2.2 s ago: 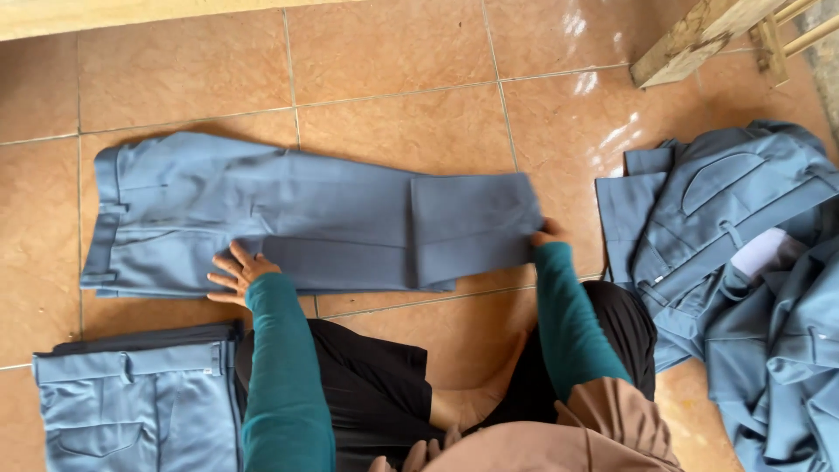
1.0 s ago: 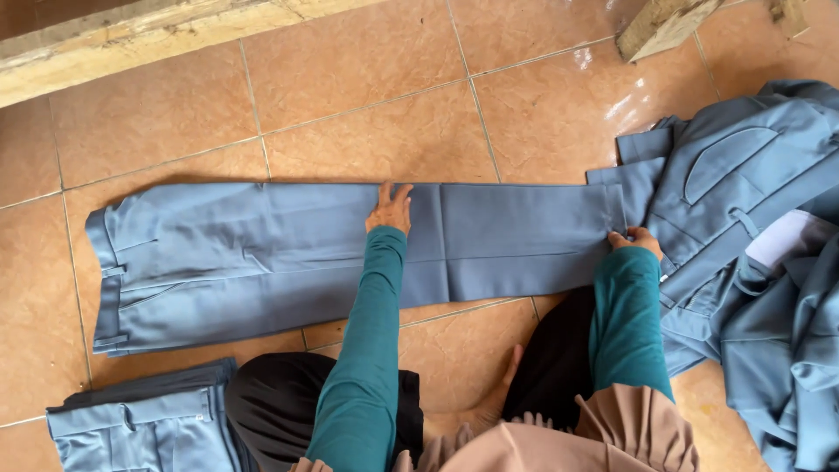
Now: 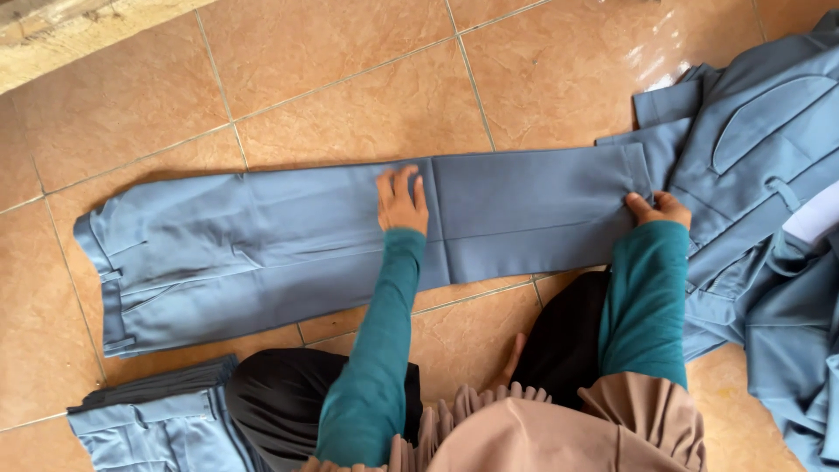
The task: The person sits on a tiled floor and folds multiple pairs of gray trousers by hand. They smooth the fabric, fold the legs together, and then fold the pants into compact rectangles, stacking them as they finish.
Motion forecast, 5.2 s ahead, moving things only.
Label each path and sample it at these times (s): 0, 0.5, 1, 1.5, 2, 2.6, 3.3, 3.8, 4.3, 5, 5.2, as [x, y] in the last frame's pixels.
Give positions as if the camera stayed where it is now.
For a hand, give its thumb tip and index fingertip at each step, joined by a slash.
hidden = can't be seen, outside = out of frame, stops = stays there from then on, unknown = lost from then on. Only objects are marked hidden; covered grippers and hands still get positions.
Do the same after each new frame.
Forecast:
gray-blue trousers: [361, 236] [433, 227] [392, 234] [361, 234] [358, 238] [355, 245] [357, 250] [344, 256] [345, 232] [445, 262] [393, 271]
left hand: [419, 181]/[414, 171] [496, 256]/[485, 228] [437, 234]/[423, 220] [359, 249]/[340, 239] [363, 271]/[342, 252] [403, 241]/[398, 217] [380, 209]/[362, 185] [411, 275]/[390, 251] [429, 312]/[375, 278] [515, 333]/[501, 304] [496, 325]/[491, 325]
right hand: [633, 196]/[647, 194] [710, 190]/[696, 154] [487, 238]/[495, 191] [501, 200]/[505, 181] [512, 215]/[531, 179] [468, 221]/[475, 192] [515, 185]/[539, 155] [499, 239]/[522, 211] [533, 230]/[556, 206] [608, 266]/[640, 227] [437, 287]/[438, 236]

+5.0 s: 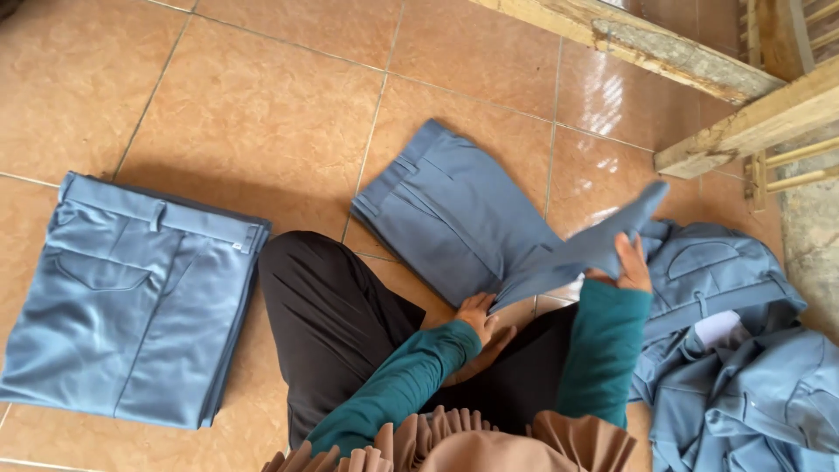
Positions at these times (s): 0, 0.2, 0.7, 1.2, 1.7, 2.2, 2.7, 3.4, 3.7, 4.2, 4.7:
gray-blue trousers: [485, 229] [451, 212] [472, 220] [488, 220] [472, 220] [494, 217] [501, 215] [491, 218] [490, 217] [503, 206] [495, 212]
left hand: [498, 315]/[493, 292] [485, 304]/[472, 310] [468, 296]/[474, 289] [419, 229]/[419, 211] [399, 279]/[387, 250] [449, 243]/[446, 218] [449, 240]/[446, 217] [454, 233]/[452, 211] [456, 232]/[452, 210] [458, 228]/[454, 208] [453, 235]/[452, 210]
right hand: [622, 250]/[637, 247] [519, 209]/[531, 182] [508, 265]/[517, 240] [517, 265]/[533, 248] [526, 257]/[535, 234] [497, 255]/[515, 240] [461, 239]/[475, 214] [481, 197]/[485, 175] [500, 174]/[511, 158] [461, 149]/[470, 127] [517, 253]/[536, 242]

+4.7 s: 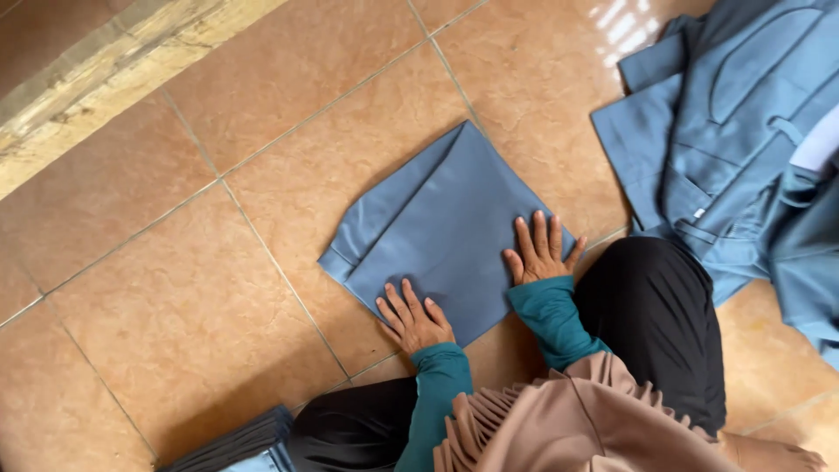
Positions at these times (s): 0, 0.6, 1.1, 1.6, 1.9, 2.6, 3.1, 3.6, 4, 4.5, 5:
gray-blue trousers: [448, 233] [442, 228] [429, 226] [434, 227] [436, 232] [447, 244] [359, 339] [400, 236] [406, 249] [414, 251] [419, 244]
left hand: [427, 302]/[404, 281] [428, 299]/[406, 282] [416, 312]/[380, 321] [419, 296]/[392, 309] [423, 309]/[395, 313] [435, 319]/[411, 320] [334, 454]/[299, 443] [449, 290]/[427, 276] [463, 289]/[446, 263] [367, 275]/[329, 272] [381, 268]/[352, 254]
right hand: [506, 254]/[517, 221] [511, 244]/[527, 210] [508, 224]/[514, 183] [524, 285]/[510, 229] [528, 284]/[509, 232] [528, 284]/[511, 231] [453, 317]/[453, 312] [488, 259]/[498, 239] [467, 263]/[463, 233] [468, 261]/[465, 230] [471, 259]/[469, 228]

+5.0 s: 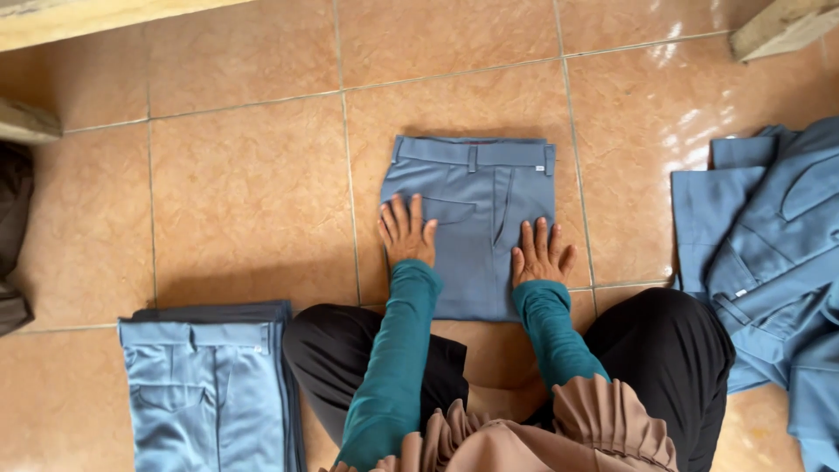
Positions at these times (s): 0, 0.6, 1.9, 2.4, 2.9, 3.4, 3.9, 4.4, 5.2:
gray-blue trousers: [472, 223] [481, 221] [249, 370] [247, 379] [215, 401] stops
left hand: [435, 222]/[418, 197] [430, 235]/[408, 239] [187, 397]/[168, 399] [174, 409]/[120, 417] [248, 372]/[219, 368] [252, 369]/[220, 368] [288, 319]/[250, 311] [340, 288]/[307, 268] [607, 275]/[612, 240]
right hand: [515, 250]/[525, 224] [524, 222]/[549, 215] [260, 421]/[294, 394] [280, 387]/[291, 359] [255, 358]/[231, 336] [256, 359]/[231, 334] [294, 306]/[281, 272] [350, 273]/[348, 237] [609, 266]/[640, 244]

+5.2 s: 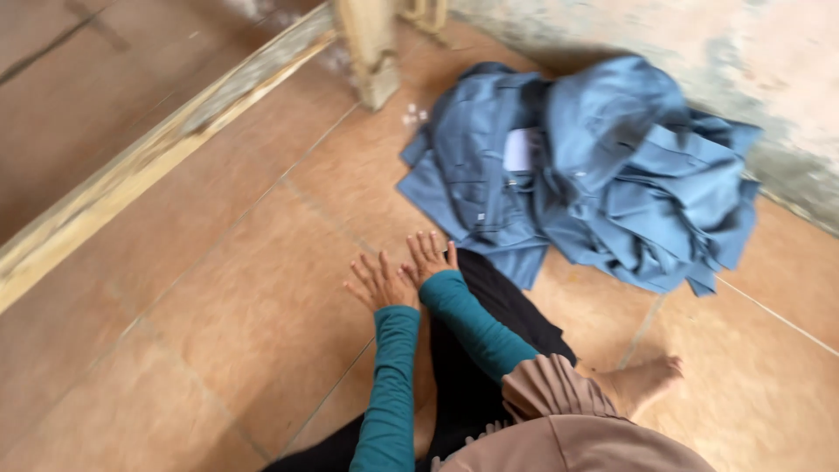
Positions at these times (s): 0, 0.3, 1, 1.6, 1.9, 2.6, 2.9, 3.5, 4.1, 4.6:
gray-blue trousers: [629, 138] [629, 138] [629, 138] [629, 120] [608, 108] [574, 169] [573, 178] [453, 217] [354, 277] [272, 350]
left hand: [400, 272]/[381, 251] [532, 237]/[529, 208] [592, 195]/[595, 166] [541, 149]/[540, 144] [450, 168]/[448, 161] [408, 201]/[405, 217] [396, 214]/[382, 222] [250, 351]/[238, 375] [260, 396]/[263, 434] outside
right hand: [403, 265]/[409, 238] [533, 237]/[548, 216] [691, 170]/[699, 173] [697, 106]/[705, 110] [591, 43]/[599, 30] [446, 214]/[437, 192] [473, 203]/[488, 176] [332, 307]/[318, 272] [329, 335]/[320, 333] [322, 358]/[313, 354]

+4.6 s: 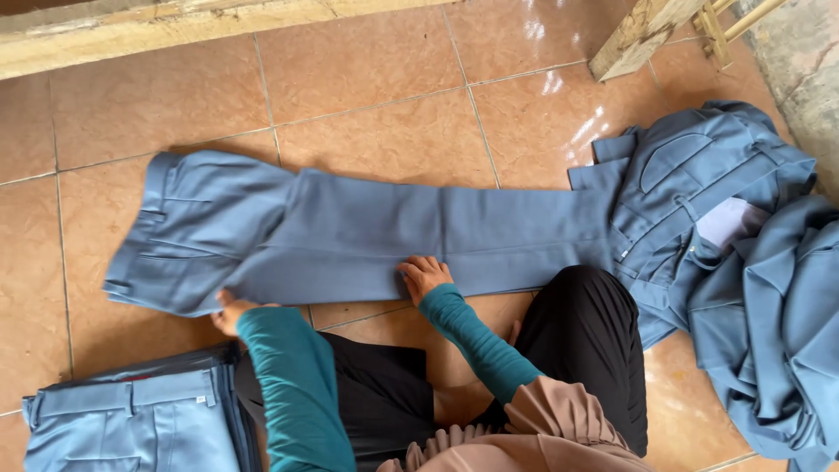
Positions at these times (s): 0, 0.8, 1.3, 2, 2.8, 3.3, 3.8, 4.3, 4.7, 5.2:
gray-blue trousers: [367, 239] [328, 245] [330, 231] [333, 237] [346, 231] [348, 230] [336, 238] stops
left hand: [222, 292]/[217, 314] [365, 220]/[350, 200] [373, 203]/[354, 177] [385, 203]/[369, 181] [416, 206]/[403, 181] [382, 211]/[366, 191] [406, 222]/[393, 200] [437, 227]/[424, 203] [459, 198]/[450, 172] [431, 212]/[415, 188]
right hand: [406, 278]/[400, 268] [541, 219]/[569, 207] [536, 197]/[558, 179] [530, 199]/[544, 195] [488, 199]/[498, 176] [525, 189]/[535, 173] [512, 203]/[524, 183] [492, 217]/[502, 193] [459, 206]/[461, 182] [550, 190]/[564, 174]

